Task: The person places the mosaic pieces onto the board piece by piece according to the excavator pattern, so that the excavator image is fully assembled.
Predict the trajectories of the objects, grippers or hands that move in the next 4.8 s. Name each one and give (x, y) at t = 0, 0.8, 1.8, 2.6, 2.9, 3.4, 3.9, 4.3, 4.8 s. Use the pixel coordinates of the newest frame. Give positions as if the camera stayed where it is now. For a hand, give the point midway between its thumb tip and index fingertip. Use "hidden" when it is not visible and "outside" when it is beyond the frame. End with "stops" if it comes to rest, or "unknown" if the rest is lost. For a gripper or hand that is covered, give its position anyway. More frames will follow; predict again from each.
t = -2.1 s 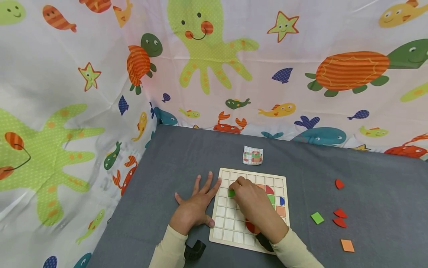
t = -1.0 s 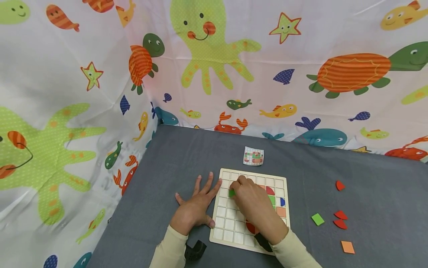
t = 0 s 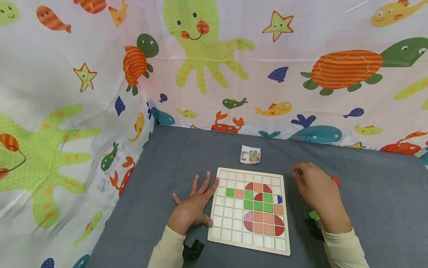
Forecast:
red quarter-circle tile: (336, 181) (336, 181) (335, 181) (310, 172) (300, 169) (265, 170) (238, 178) (225, 186) (221, 189)
right hand: (294, 174) (332, 177) (333, 183) (318, 175) (301, 167) (267, 169) (241, 179) (228, 186) (224, 188)

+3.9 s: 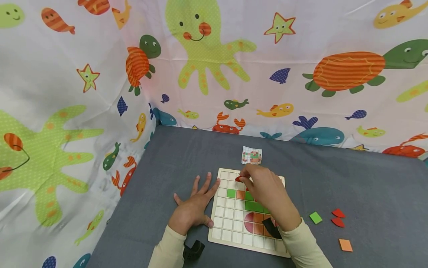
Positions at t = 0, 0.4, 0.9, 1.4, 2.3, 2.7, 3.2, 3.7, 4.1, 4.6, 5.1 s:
red quarter-circle tile: (239, 179) (226, 186) (221, 190) stops
right hand: (241, 180) (229, 187) (225, 189) (224, 191) (224, 192) (226, 191) (234, 189) (261, 190) (292, 195) (320, 208) (317, 217)

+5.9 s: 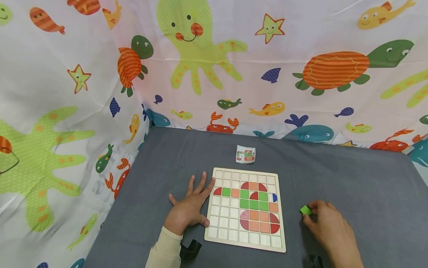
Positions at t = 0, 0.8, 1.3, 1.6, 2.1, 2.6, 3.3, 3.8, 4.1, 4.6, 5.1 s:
green square tile: (306, 211) (273, 198) (253, 197) (240, 197) (224, 199) (217, 199) (216, 200) (216, 200) (216, 200) (215, 200) (218, 199)
right hand: (307, 212) (273, 201) (255, 199) (242, 200) (227, 201) (221, 201) (220, 200) (220, 200) (218, 200) (216, 199) (222, 198)

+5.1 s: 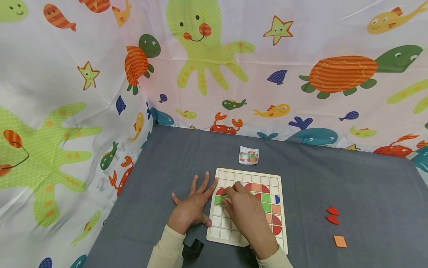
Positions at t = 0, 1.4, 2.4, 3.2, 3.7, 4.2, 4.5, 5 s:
orange square tile: (340, 241) hidden (341, 241) (305, 220) (263, 209) (243, 208) (235, 207) (225, 208)
right hand: (225, 198) (318, 208) (336, 241) (302, 219) (261, 209) (242, 207) (234, 206) (225, 207)

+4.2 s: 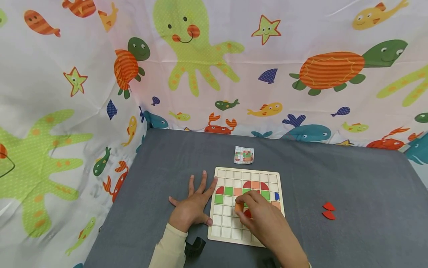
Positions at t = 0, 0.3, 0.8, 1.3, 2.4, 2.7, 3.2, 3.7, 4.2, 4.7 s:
orange square tile: (239, 208) (230, 208) (221, 209) stops
right hand: (238, 207) (229, 206) (220, 207) (218, 208) (219, 209) (221, 209) (235, 205) (269, 201) (310, 205) (326, 214)

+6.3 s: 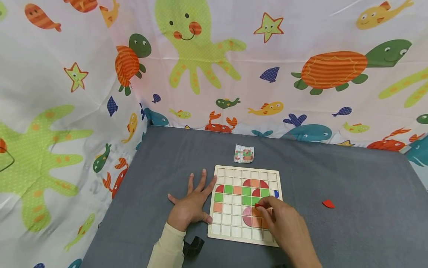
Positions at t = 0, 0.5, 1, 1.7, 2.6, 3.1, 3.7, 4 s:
red quarter-circle tile: (258, 205) (225, 212) (217, 216) stops
right hand: (259, 206) (226, 213) (219, 216) (217, 216) (223, 211) (263, 195) (313, 195) (326, 199)

